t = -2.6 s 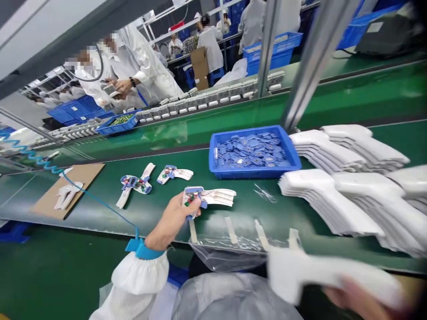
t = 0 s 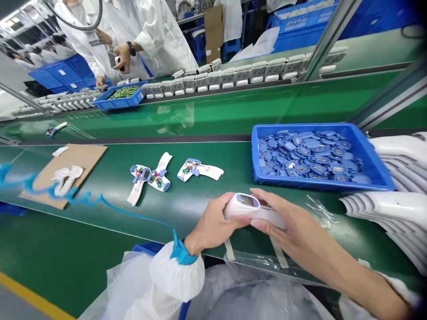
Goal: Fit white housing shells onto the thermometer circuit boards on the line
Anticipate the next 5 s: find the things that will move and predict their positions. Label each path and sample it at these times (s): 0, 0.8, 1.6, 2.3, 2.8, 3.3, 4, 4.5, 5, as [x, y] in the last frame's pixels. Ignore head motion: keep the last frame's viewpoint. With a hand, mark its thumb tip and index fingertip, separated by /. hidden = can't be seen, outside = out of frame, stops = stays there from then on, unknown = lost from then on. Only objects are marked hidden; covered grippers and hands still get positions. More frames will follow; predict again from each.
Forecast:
thermometer half with circuit board: [254, 212] [250, 223] [223, 211] [247, 186] [263, 194] [275, 226] [230, 231] [189, 221] [161, 110]
white housing shell: [255, 207] [250, 219] [224, 208] [245, 181] [262, 189] [277, 223] [233, 229] [191, 218] [162, 108]
blue battery cap: hidden hidden hidden [269, 178] [286, 188] [306, 243] [250, 240] [215, 239] [153, 98]
left hand: [257, 218]/[249, 203] [269, 230]/[263, 218] [218, 213]/[222, 200] [254, 192]/[250, 179] [266, 198]/[268, 187] [250, 194]/[239, 214] [218, 184]/[218, 207] [195, 166]/[184, 188] [173, 120]/[168, 126]
right hand: [254, 213]/[251, 193] [257, 185]/[267, 216] [272, 149]/[267, 145] [266, 179]/[255, 170] [276, 196]/[258, 176] [277, 230]/[269, 218] [234, 235]/[230, 231] [235, 213]/[234, 200] [212, 184]/[216, 183]

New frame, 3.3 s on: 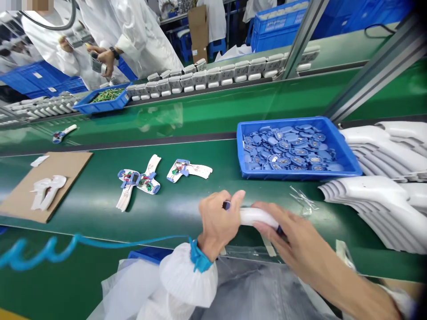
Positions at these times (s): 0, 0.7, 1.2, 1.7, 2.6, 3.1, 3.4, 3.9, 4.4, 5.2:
thermometer half with circuit board: [251, 218] [212, 227] [174, 222] [144, 112] [208, 109] stops
white housing shell: [252, 214] [214, 225] [176, 218] [144, 110] [208, 107] stops
blue battery cap: [280, 230] [230, 233] [198, 235] [133, 100] [193, 101] stops
thermometer half with circuit board: [189, 170] [189, 170] [189, 170] [191, 175] [251, 207] [258, 207] [260, 214] [254, 219] [238, 217] [231, 212]
white housing shell: hidden hidden hidden hidden [368, 191] [368, 191] [317, 201] [256, 212] [241, 210] [234, 206]
left hand: [236, 190]/[227, 210] [206, 182]/[208, 205] [183, 167]/[173, 189] [157, 121]/[153, 128] [250, 210]/[237, 200] [247, 197]/[246, 203] [246, 198]/[247, 206] [256, 218]/[249, 207] [250, 221]/[249, 212] [245, 217]/[235, 209]
right hand: [261, 222]/[254, 211] [223, 231]/[220, 227] [224, 209]/[223, 197] [201, 184]/[206, 182] [309, 214]/[309, 205] unknown

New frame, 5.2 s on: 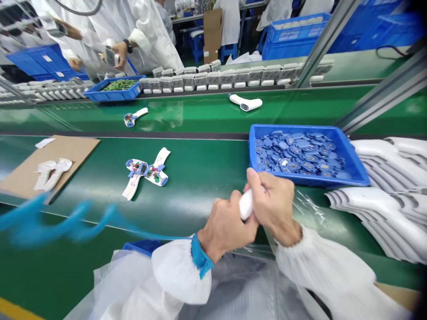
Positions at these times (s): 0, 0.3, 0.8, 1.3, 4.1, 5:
thermometer half with circuit board: [246, 206] [228, 198] [230, 178] [254, 195] [273, 104] [273, 104]
white housing shell: [246, 203] [227, 193] [230, 174] [253, 193] [273, 102] [273, 102]
blue battery cap: hidden hidden [274, 150] [267, 175] hidden hidden
thermometer half with circuit board: [135, 116] [135, 116] [135, 116] [135, 116] [257, 116] [290, 198]
left hand: [254, 215]/[245, 207] [226, 205]/[215, 202] [239, 184]/[235, 181] [262, 190]/[257, 189] [234, 139]/[227, 133] [259, 183]/[255, 196]
right hand: [247, 173]/[248, 197] [263, 142]/[262, 148] [273, 149]/[266, 146] [270, 178]/[262, 171] [296, 182]/[284, 175] [288, 208]/[284, 205]

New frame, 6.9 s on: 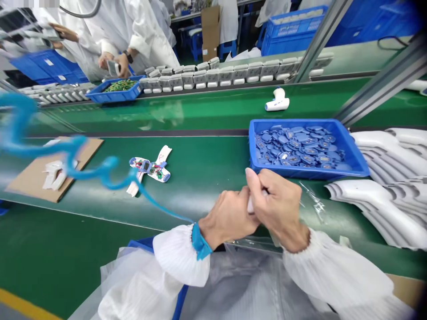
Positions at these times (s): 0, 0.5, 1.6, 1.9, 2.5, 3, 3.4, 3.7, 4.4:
thermometer half with circuit board: [252, 205] [253, 200] [239, 184] [251, 197] [261, 197] [249, 200] [236, 200] [238, 196] [160, 106]
white housing shell: [252, 202] [250, 196] [239, 180] [250, 194] [263, 193] [252, 195] [238, 198] [240, 194] [159, 104]
blue battery cap: hidden hidden [278, 150] [264, 172] [293, 201] [280, 222] hidden hidden hidden
left hand: [259, 212]/[259, 204] [252, 210]/[241, 203] [248, 172]/[245, 177] [260, 180]/[257, 186] [252, 182]/[245, 192] [235, 178]/[233, 186] [228, 165]/[224, 181] [255, 199]/[241, 185] unknown

